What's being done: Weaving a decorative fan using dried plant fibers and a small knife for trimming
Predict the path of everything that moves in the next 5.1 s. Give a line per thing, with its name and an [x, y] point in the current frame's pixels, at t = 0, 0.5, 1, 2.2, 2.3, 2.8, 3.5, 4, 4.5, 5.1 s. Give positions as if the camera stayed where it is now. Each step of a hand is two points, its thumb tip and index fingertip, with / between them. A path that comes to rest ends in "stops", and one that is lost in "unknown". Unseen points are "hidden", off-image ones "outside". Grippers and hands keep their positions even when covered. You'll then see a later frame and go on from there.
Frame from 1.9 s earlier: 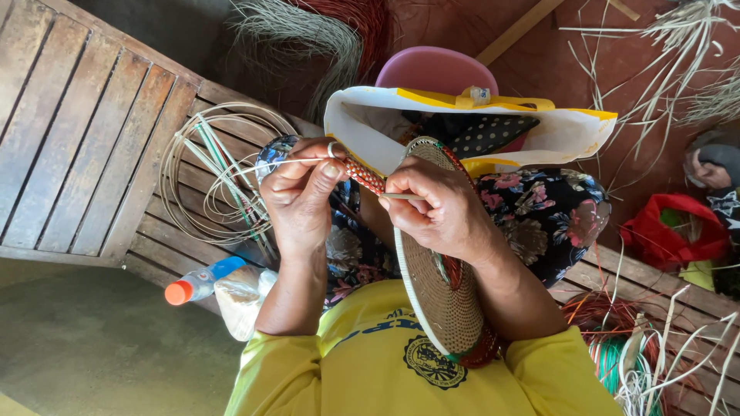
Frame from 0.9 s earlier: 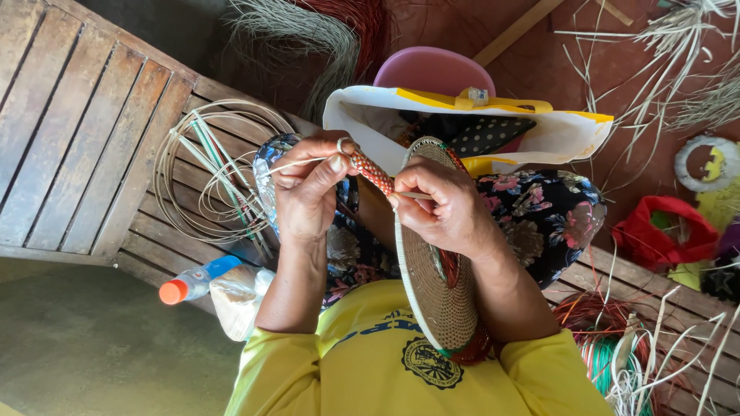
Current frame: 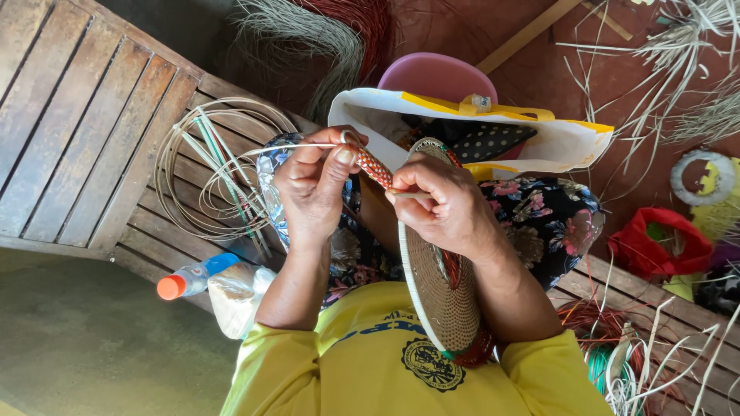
woven fan with red patterned handle: [442, 266] [443, 265] [443, 265] [444, 266] [444, 265] [435, 256] [431, 259] [425, 262] [429, 268] [437, 260]
small thin metal knife: [413, 195] [414, 193] [409, 197] [415, 192] [410, 191] [368, 164] [354, 165] hidden hidden [403, 182]
pale plant fiber strand: [303, 146] [300, 142] [306, 149] [305, 147] [304, 144] [300, 155] [301, 158] [303, 162] [305, 163] [310, 163]
right hand: [396, 186]/[394, 192] [398, 186]/[396, 192] [399, 184]/[400, 193] [397, 188]/[403, 193] [396, 187]/[400, 190] [388, 151]/[383, 156] [372, 155]/[362, 150] [372, 149]/[374, 156] [374, 153]/[380, 156] [387, 189]/[407, 155]

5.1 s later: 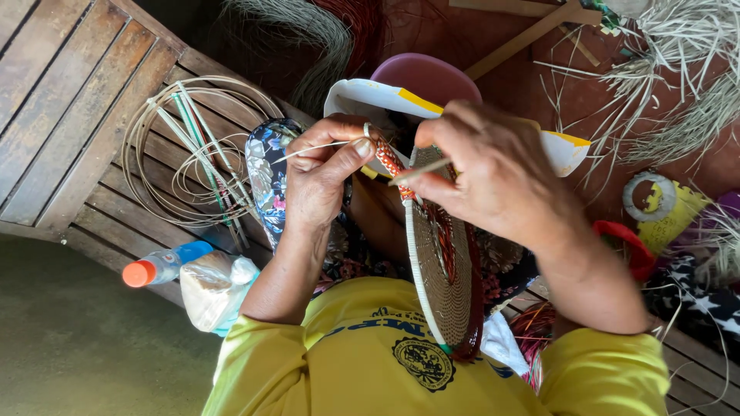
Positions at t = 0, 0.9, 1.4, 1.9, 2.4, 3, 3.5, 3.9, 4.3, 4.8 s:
woven fan with red patterned handle: [443, 252] [443, 258] [445, 262] [445, 266] [440, 269] [448, 254] [454, 255] stops
small thin metal knife: [419, 172] [409, 192] [413, 194] [414, 200] [395, 214] [405, 195] [414, 179] [409, 181] [422, 174] [425, 173]
pale plant fiber strand: [320, 147] [317, 144] [318, 149] [322, 156] [318, 155] [328, 154] [326, 153] [358, 166] [375, 148] hidden
left hand: [370, 146]/[367, 134] [368, 144]/[365, 133] [366, 147]/[358, 136] [370, 155]/[358, 138] [370, 163]/[369, 137] [393, 174]/[369, 131] [340, 159]/[346, 152] [337, 156]/[346, 177] [356, 154]/[356, 169] [368, 148]/[368, 135]
right hand: [401, 179]/[426, 146] [398, 165]/[403, 177] [399, 170]/[405, 183] [398, 177]/[407, 194] [394, 184]/[393, 201] [405, 172]/[404, 154] [382, 164]/[380, 152] [379, 167]/[377, 155] [373, 172]/[369, 124] [383, 157]/[382, 145]

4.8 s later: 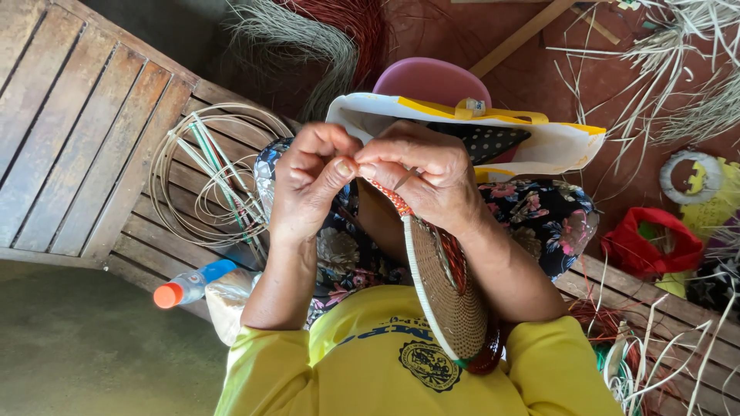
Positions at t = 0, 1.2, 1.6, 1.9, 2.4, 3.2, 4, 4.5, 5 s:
woven fan with red patterned handle: [446, 259] [443, 270] [443, 270] [442, 269] [441, 271] [450, 255] [447, 251] [438, 261] [432, 268]
pale plant fiber strand: hidden [314, 166] [314, 173] [316, 181] [319, 187] [327, 191] [323, 189] [335, 184] [332, 193]
left hand: [351, 159]/[352, 146] [331, 183]/[336, 177] [341, 196]/[337, 181] [337, 194]/[337, 180] [335, 199]/[339, 184] [341, 200]/[340, 185] [339, 200]/[337, 183] [322, 177]/[329, 169] [320, 178]/[339, 170]
right hand: [361, 167]/[357, 156] [382, 192]/[361, 182] [378, 202]/[356, 186] [379, 206]/[356, 186] [392, 209]/[355, 187] [377, 210]/[354, 186] [364, 199]/[343, 185] [356, 200]/[355, 185] [347, 208]/[333, 197]

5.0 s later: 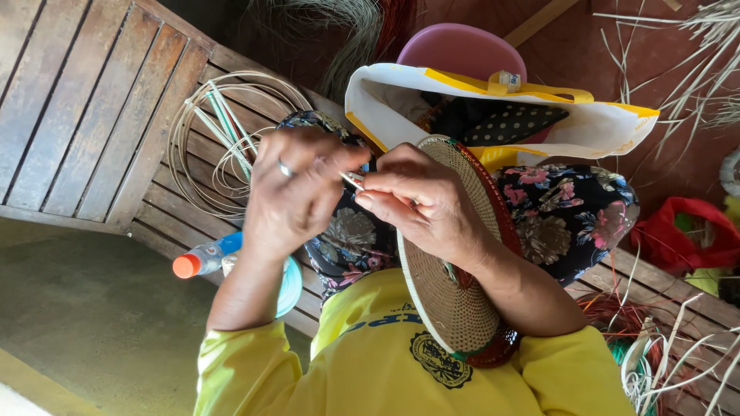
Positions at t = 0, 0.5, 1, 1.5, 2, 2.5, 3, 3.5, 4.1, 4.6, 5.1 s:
woven fan with red patterned handle: [456, 266] [452, 264] [449, 262] [444, 263] [445, 264] [447, 266] [450, 267] [455, 263] [460, 234] [407, 260] [413, 245]
small thin metal knife: hidden hidden hidden hidden hidden [368, 203] [354, 189] [367, 189] [405, 198] hidden hidden
pale plant fiber strand: [350, 179] [343, 171] [335, 173] [334, 178] [334, 181] [335, 183] [325, 169] [342, 180] [377, 124] [481, 177] [448, 170]
left hand: [338, 163]/[359, 154] [329, 165]/[325, 160] [327, 165]/[328, 159] [325, 167]/[324, 163] [325, 171]/[324, 169] [335, 176]/[331, 171] [338, 209]/[335, 176] [333, 193]/[329, 171] [364, 96]/[347, 65] [482, 152]/[503, 106] [459, 183]/[474, 128]
right hand: [366, 195]/[352, 183] [356, 190]/[362, 173] [359, 183]/[360, 179] [354, 188]/[358, 183] [352, 190]/[361, 184] [351, 187]/[351, 186] [356, 184]/[362, 193] [399, 197]/[402, 207] [404, 175]/[401, 177] [472, 227]/[485, 238] [579, 195]/[560, 169]

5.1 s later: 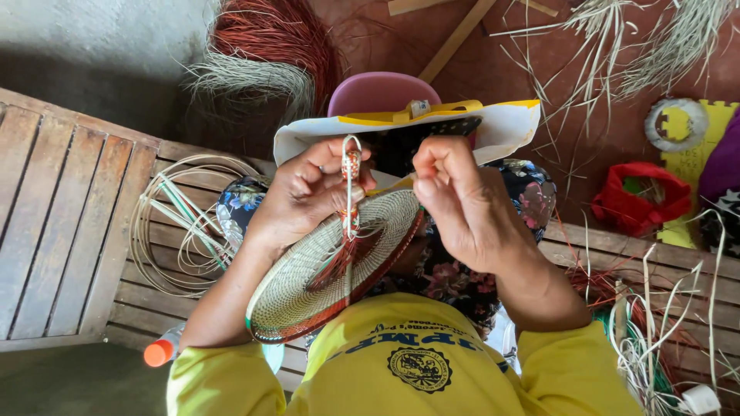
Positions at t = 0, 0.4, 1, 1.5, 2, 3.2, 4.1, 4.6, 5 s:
woven fan with red patterned handle: [338, 262] [336, 262] [330, 263] [329, 265] [331, 264] [327, 265] [325, 265] stops
pale plant fiber strand: [349, 191] [342, 196] [335, 196] [334, 198] [336, 195] [332, 193] [332, 142] [325, 144] [322, 141]
left hand: [361, 199]/[360, 151] [353, 196]/[367, 172] [345, 192]/[361, 182] [342, 196]/[358, 176] [346, 190]/[360, 171] [348, 191]/[351, 167] [336, 186]/[333, 179] [329, 188]/[328, 185] [322, 173]/[319, 181]
right hand: [427, 180]/[415, 165] [383, 167]/[364, 161] [391, 167]/[354, 168] [396, 169]/[351, 166] [377, 162]/[350, 160] [357, 165]/[338, 158] [355, 161]/[348, 161] [347, 163]/[340, 156] [342, 167]/[324, 162]

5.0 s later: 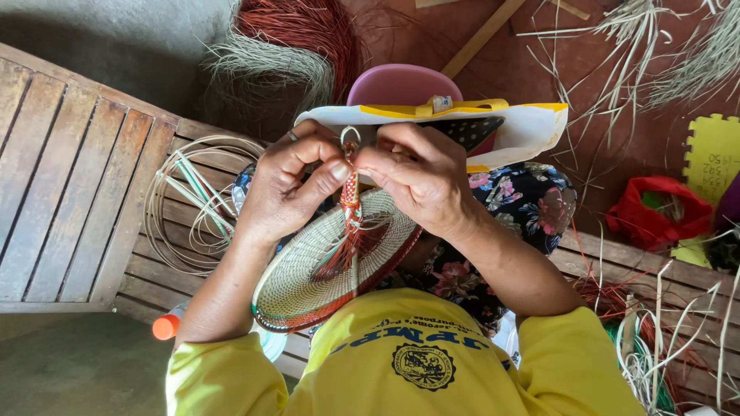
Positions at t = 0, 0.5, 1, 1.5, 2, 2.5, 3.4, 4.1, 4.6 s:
woven fan with red patterned handle: [339, 258] [340, 257] [340, 255] [341, 253] [343, 250] [345, 248] [347, 247] [354, 247] [358, 249]
small thin metal knife: hidden hidden hidden hidden hidden [382, 152] [414, 139] [427, 145] [441, 150]
pale plant fiber strand: [350, 132] [354, 132] [352, 135] [353, 134] [355, 132] [362, 125] [381, 141] [394, 144] [409, 147]
left hand: [347, 164]/[343, 173] [342, 161]/[336, 162] [333, 161]/[325, 162] [334, 160]/[327, 164] [337, 155]/[333, 156] [353, 150]/[349, 148] [376, 175]/[376, 136] [372, 156]/[379, 128] [387, 152]/[396, 128]
right hand: [368, 160]/[352, 153] [374, 151]/[359, 150] [365, 151]/[359, 150] [368, 149]/[367, 155] [373, 147]/[367, 146] [367, 142]/[368, 140] [406, 136]/[402, 143] [416, 143]/[413, 148] [432, 150]/[426, 153]

